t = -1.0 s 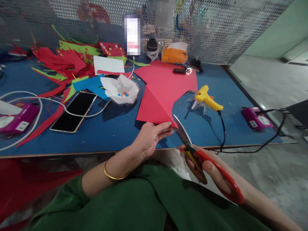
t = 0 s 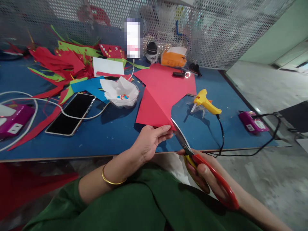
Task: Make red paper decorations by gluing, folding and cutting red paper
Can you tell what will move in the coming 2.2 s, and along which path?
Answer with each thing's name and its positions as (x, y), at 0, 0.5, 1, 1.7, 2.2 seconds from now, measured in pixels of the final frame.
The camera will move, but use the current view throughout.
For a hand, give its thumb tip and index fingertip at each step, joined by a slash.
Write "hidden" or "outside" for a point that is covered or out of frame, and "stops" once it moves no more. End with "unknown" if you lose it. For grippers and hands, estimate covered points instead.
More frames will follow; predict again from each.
scissors with red and yellow handles: (194, 157) (193, 157) (191, 156) (190, 155) (188, 153)
left hand: (173, 126)/(172, 126) (173, 125)/(172, 124) (166, 119)/(162, 118) (169, 123)/(168, 121) (170, 123)/(166, 122)
right hand: (195, 164)/(179, 156) (190, 161)/(178, 156) (189, 162)/(179, 159) (187, 163)/(175, 153) (185, 158)/(176, 156)

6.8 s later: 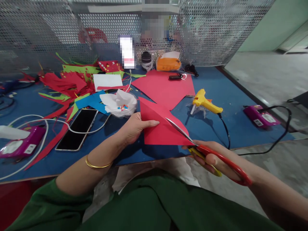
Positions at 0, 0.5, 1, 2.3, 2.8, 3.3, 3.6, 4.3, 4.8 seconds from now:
scissors with red and yellow handles: (198, 148) (197, 148) (196, 149) (194, 150) (193, 151) (196, 153) (196, 152) (191, 151) (191, 150)
small creased red paper sheet: (163, 125) (162, 125) (162, 125) (164, 128) (163, 129) (165, 130) stops
right hand: (211, 158)/(202, 163) (205, 157)/(198, 162) (202, 159)/(189, 158) (203, 161)/(188, 161) (198, 163)/(187, 161) (208, 170)/(195, 164) (210, 170)/(191, 162) (194, 164)/(184, 159) (194, 164)/(189, 161)

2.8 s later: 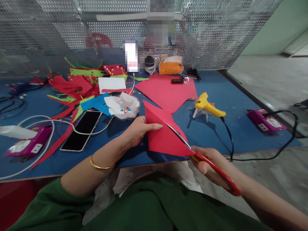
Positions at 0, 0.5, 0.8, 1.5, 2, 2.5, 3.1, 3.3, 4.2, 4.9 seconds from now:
small creased red paper sheet: (166, 132) (168, 133) (168, 134) (167, 135) (166, 134) (167, 134) (167, 136) (169, 137) (170, 141) (170, 143)
right hand: (200, 167)/(189, 165) (210, 175)/(198, 168) (213, 174)/(194, 166) (197, 168)/(186, 163) (196, 168)/(191, 165) (205, 172)/(189, 165) (208, 174)/(192, 166) (205, 172)/(192, 166) (202, 171)/(187, 164) (196, 168)/(188, 163)

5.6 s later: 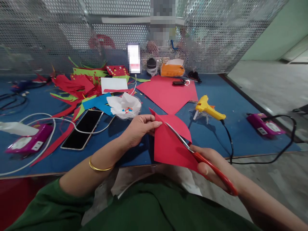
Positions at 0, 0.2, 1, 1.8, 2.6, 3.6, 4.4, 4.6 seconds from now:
scissors with red and yellow handles: (193, 153) (194, 152) (194, 153) (192, 151) (203, 155) (202, 163) (222, 138) (188, 133)
small creased red paper sheet: (172, 141) (173, 140) (174, 144) (173, 141) (175, 139) (164, 138) (151, 101) (152, 104)
left hand: (163, 124)/(159, 126) (163, 123)/(157, 126) (165, 124)/(159, 128) (164, 124)/(159, 122) (149, 104)/(152, 104) (152, 133)/(154, 126) (143, 116)/(142, 110) (151, 122)/(150, 118)
right hand: (200, 167)/(191, 166) (199, 165)/(189, 164) (207, 172)/(189, 163) (199, 166)/(187, 162) (215, 178)/(196, 167) (201, 191)/(199, 156) (203, 139)/(204, 125) (181, 134)/(177, 127)

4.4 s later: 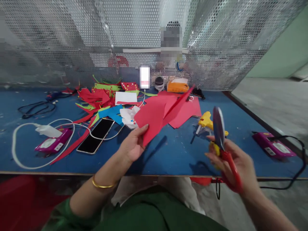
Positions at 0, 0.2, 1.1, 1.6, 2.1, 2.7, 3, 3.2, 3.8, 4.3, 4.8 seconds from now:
scissors with red and yellow handles: (222, 153) (190, 145) (193, 136) (203, 132) (218, 169) (213, 189) (206, 182) (202, 179) (198, 178) stops
small creased red paper sheet: (158, 114) (159, 117) (166, 148) (167, 137) (165, 140) (165, 140) stops
left hand: (150, 127)/(150, 122) (157, 133)/(156, 128) (155, 142)/(153, 139) (161, 133)/(159, 130) (156, 141)/(151, 129) (175, 168)/(174, 163) (174, 167)/(174, 165) (173, 169)/(175, 165) (172, 169)/(176, 166) stops
right hand: (204, 152)/(207, 139) (184, 145)/(180, 139) (179, 145)/(179, 132) (183, 140)/(187, 127) (223, 174)/(199, 163) (214, 193)/(203, 191) (206, 185)/(201, 192) (199, 181)/(202, 195) (190, 180)/(200, 193) (193, 184)/(201, 193) (190, 181)/(200, 193)

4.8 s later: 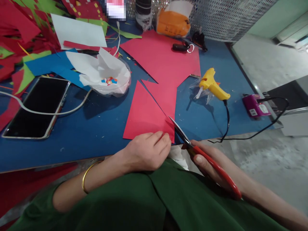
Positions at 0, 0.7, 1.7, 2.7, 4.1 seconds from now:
scissors with red and yellow handles: (194, 150) (195, 148) (194, 144) (204, 151) (170, 111)
small creased red paper sheet: (153, 112) (152, 112) (151, 110) (152, 113) (150, 119)
left hand: (166, 147)/(170, 141) (165, 148)/(169, 140) (165, 147)/(169, 141) (166, 149)/(161, 136) (142, 115)/(134, 114)
right hand: (190, 156)/(194, 162) (186, 153)/(189, 159) (183, 148)/(195, 156) (215, 147)/(190, 153) (171, 113)/(172, 103)

